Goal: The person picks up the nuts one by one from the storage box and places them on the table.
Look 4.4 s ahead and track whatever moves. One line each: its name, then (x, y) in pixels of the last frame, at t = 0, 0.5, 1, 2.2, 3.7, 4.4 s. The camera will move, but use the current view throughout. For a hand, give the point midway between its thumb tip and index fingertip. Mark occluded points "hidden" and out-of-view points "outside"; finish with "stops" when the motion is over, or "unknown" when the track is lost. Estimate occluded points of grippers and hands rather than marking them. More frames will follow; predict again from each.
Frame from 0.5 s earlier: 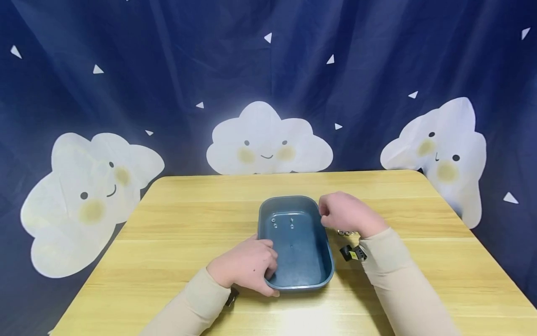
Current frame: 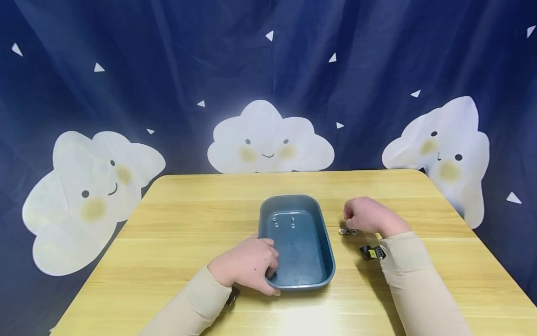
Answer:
right hand: (350, 222) (362, 229) (361, 230) (336, 218) (291, 220) (294, 224)

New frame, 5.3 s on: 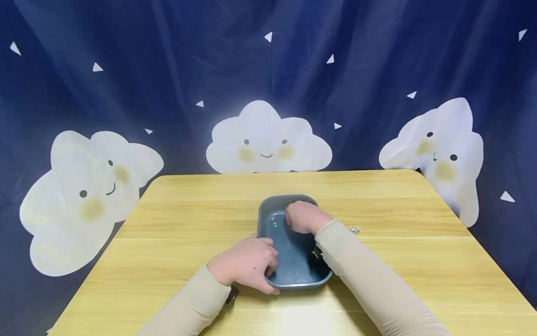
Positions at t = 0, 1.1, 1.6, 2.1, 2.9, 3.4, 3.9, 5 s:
right hand: (292, 223) (293, 230) (293, 227) (291, 224) (312, 217) (330, 216) (336, 220) (337, 223)

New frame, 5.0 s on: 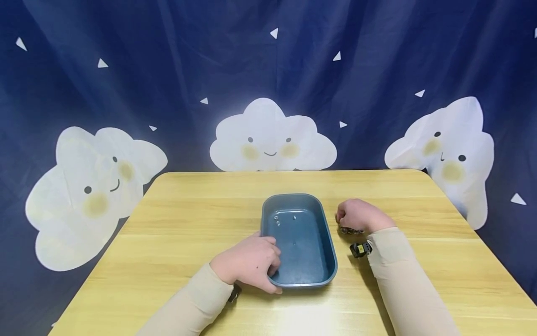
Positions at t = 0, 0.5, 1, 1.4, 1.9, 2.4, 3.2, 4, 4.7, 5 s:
right hand: (342, 223) (335, 214) (325, 212) (313, 212) (300, 213) (291, 216) (292, 221) stops

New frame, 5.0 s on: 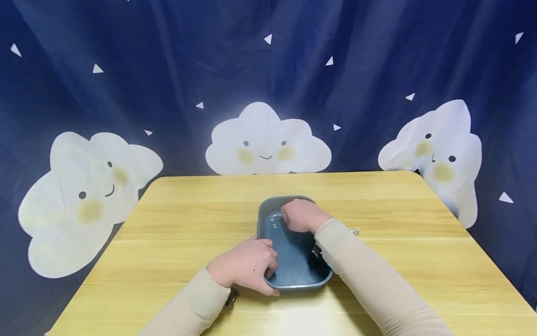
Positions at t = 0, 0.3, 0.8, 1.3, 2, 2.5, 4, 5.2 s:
right hand: (289, 222) (289, 221) (287, 220) (296, 214) (321, 210) (338, 216) (341, 217) (307, 214)

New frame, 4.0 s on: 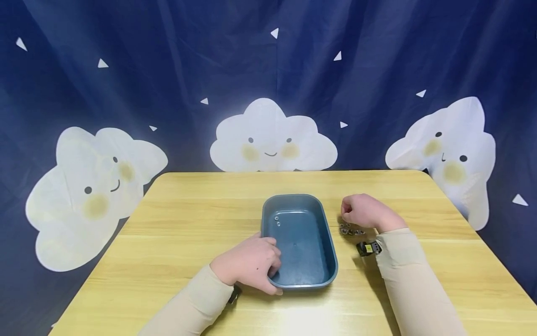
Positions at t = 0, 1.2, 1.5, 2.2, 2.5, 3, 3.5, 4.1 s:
right hand: (346, 217) (312, 214) (300, 214) (284, 218) (280, 221) (278, 223) (278, 227) (282, 226)

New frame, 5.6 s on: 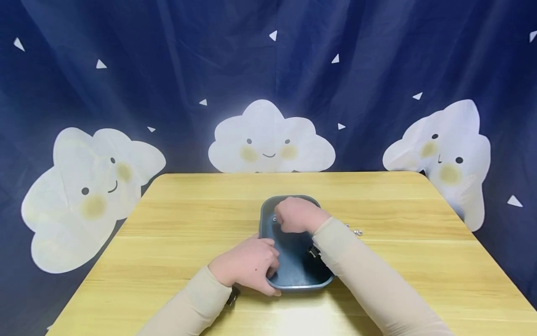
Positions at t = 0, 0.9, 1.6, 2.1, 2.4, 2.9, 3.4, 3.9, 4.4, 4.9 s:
right hand: (285, 223) (310, 211) (338, 211) (347, 218) (352, 223) (353, 226) (349, 221) (341, 211) (326, 209) (302, 208)

